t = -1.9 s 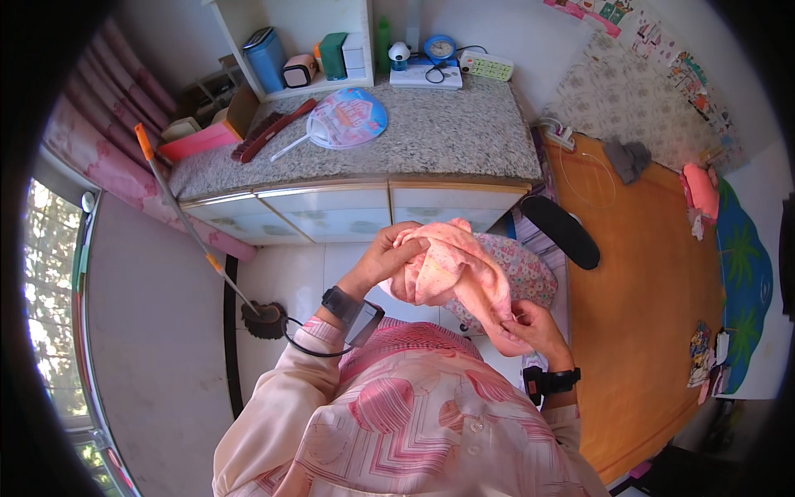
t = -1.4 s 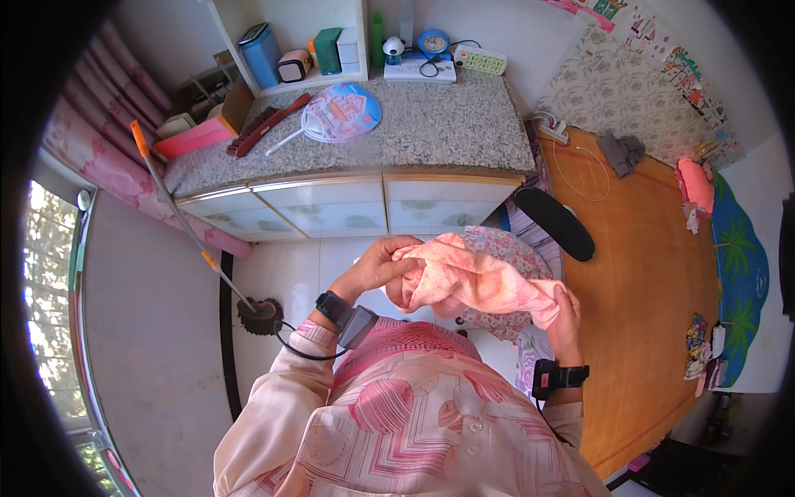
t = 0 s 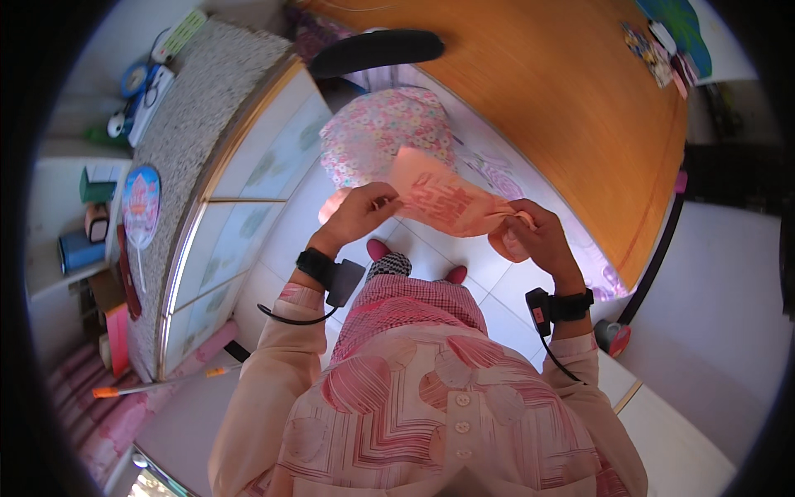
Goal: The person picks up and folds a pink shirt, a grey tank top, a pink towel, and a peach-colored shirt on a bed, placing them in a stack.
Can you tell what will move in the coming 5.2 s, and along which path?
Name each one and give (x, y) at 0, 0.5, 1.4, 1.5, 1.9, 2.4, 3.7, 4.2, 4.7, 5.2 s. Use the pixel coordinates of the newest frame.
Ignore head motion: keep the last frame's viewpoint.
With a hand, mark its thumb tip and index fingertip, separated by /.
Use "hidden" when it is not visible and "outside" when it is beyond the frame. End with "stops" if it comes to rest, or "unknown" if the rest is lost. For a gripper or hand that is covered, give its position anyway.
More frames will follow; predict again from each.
peach-pink towel: (445, 203) (567, 302) (649, 351) (645, 358) (646, 348) (661, 319) (714, 232) (700, 210) (701, 208) (706, 217)
left hand: (398, 206)/(396, 203) (546, 284)/(548, 275) (637, 325)/(638, 318) (631, 315)/(633, 308) (655, 297)/(655, 293) (657, 259)/(658, 258) (712, 274)/(709, 270) (687, 226)/(682, 226) (703, 200)/(697, 198) (707, 210)/(704, 206)
right hand: (511, 220)/(506, 213) (601, 305)/(593, 299) (664, 362)/(664, 356) (663, 378)/(659, 372) (648, 391)/(644, 386) (667, 361)/(664, 358) (730, 172)/(728, 171) (715, 138)/(712, 138) (708, 183)/(704, 182) (711, 205)/(710, 202)

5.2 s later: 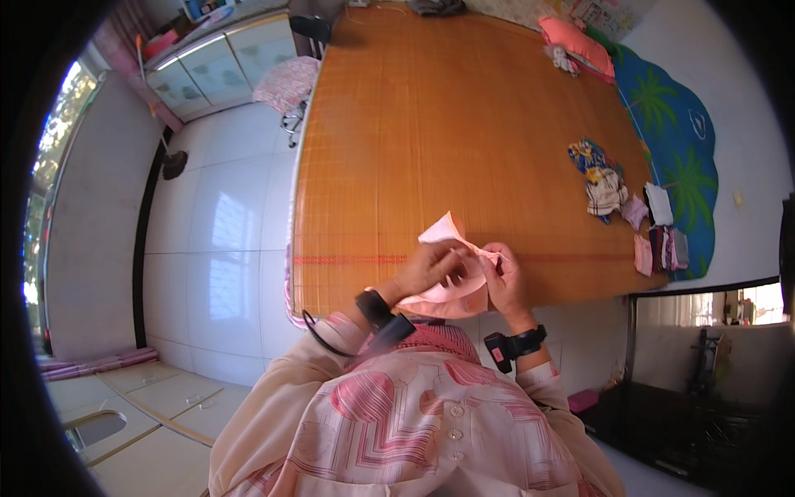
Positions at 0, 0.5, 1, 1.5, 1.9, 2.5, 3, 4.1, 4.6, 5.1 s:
peach-pink towel: (457, 276) (502, 308) (609, 251) (599, 221) (535, 262) (535, 257) (532, 254) (509, 269) (524, 281) (521, 268)
left hand: (459, 254)/(466, 258) (489, 276)/(503, 281) (552, 203)/(552, 195) (552, 217)/(554, 212) (481, 284)/(480, 280) (496, 258)/(491, 255) (490, 274)/(486, 268) (473, 284)/(459, 276) (482, 287)/(476, 275) (485, 240)/(471, 231)
right hand: (483, 260)/(484, 255) (554, 302)/(552, 294) (662, 241)/(661, 237) (624, 285)/(623, 281) (563, 320)/(561, 322) (568, 295)/(565, 297) (566, 314)/(561, 316) (525, 320)/(525, 322) (561, 322)/(558, 320) (561, 277)/(563, 278)

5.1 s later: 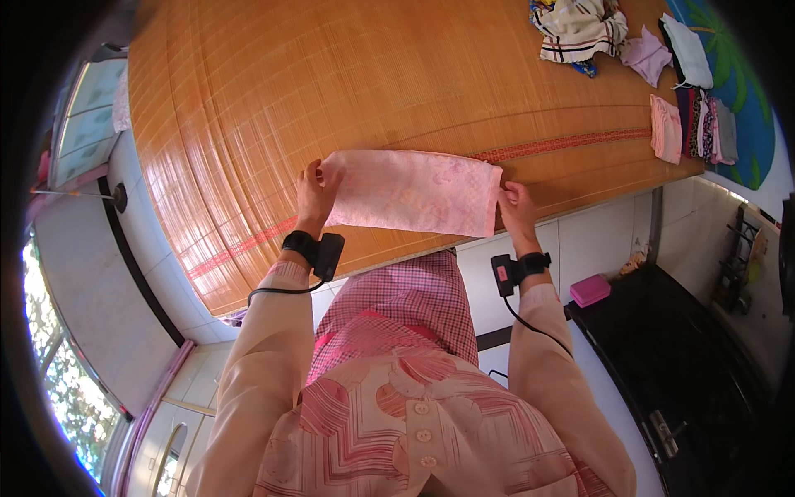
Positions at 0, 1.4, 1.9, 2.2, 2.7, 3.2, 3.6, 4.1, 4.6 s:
peach-pink towel: (414, 193) (394, 167) (410, 170) (421, 164) (481, 200) (514, 232) (606, 275) (626, 250) (690, 152)
left hand: (338, 172)/(320, 162) (410, 201)/(402, 175) (419, 196)/(413, 178) (447, 186)/(431, 179) (472, 241)/(472, 216) (513, 265)/(521, 272) (617, 293)/(611, 299) (606, 204)/(606, 210) (623, 152)/(618, 155)
right hand: (497, 189)/(508, 184) (433, 184)/(421, 178) (455, 170)/(438, 168) (462, 165)/(441, 161) (498, 218)/(495, 200) (505, 296)/(523, 278) (601, 308)/(605, 294) (645, 258)/(636, 255) (708, 177)/(701, 164)

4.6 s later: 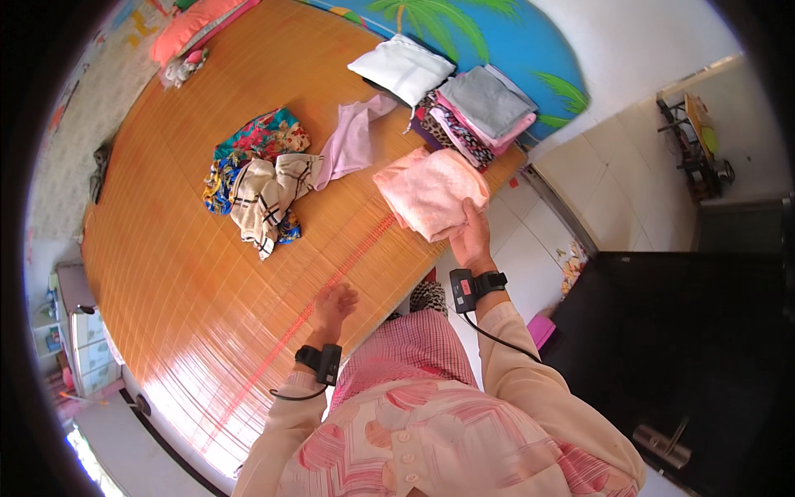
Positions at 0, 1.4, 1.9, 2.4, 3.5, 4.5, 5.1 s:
peach-pink towel: (437, 194) (412, 175) stops
beige plaid towel: (267, 196) (270, 193) (272, 204) (329, 269) (306, 298) (329, 103) (332, 111)
blue and gold patterned cloth: (225, 184) (225, 184) (225, 184) (225, 184) (225, 184) (225, 184) (228, 207)
left hand: (339, 287)/(347, 287) (271, 228)/(269, 230) (304, 247)/(301, 247) (338, 358)/(339, 357) (275, 340)/(274, 348) (319, 237)/(317, 227) (315, 353)/(311, 346)
right hand: (468, 201)/(459, 191) (458, 223)/(458, 230) (399, 203)/(401, 212) (375, 223)/(378, 228) (371, 245)/(370, 249) (346, 135)/(347, 137) (261, 248)/(259, 239)

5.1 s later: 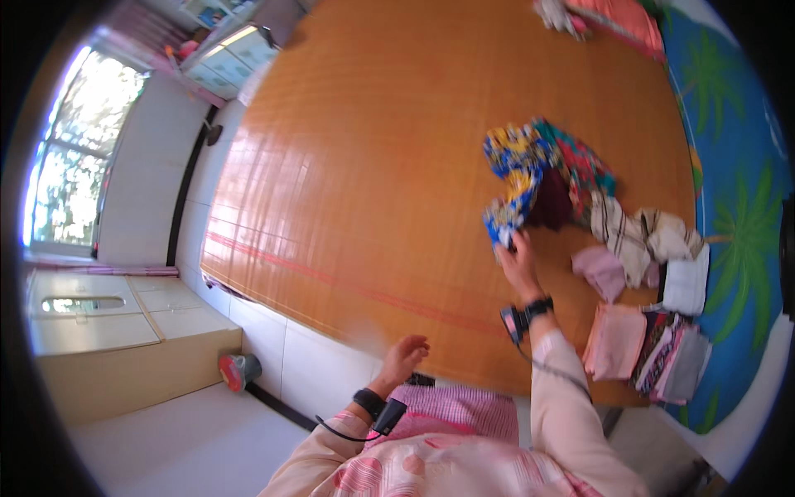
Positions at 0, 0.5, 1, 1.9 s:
blue and gold patterned cloth: (514, 178) (359, 308) (311, 324) (313, 345)
left hand: (423, 350)/(424, 338) (369, 320)/(360, 283) (302, 310)/(331, 315) (306, 339)/(318, 311)
right hand: (500, 245)/(506, 236) (392, 302)/(377, 281) (313, 320)/(306, 301) (329, 331)/(328, 323)

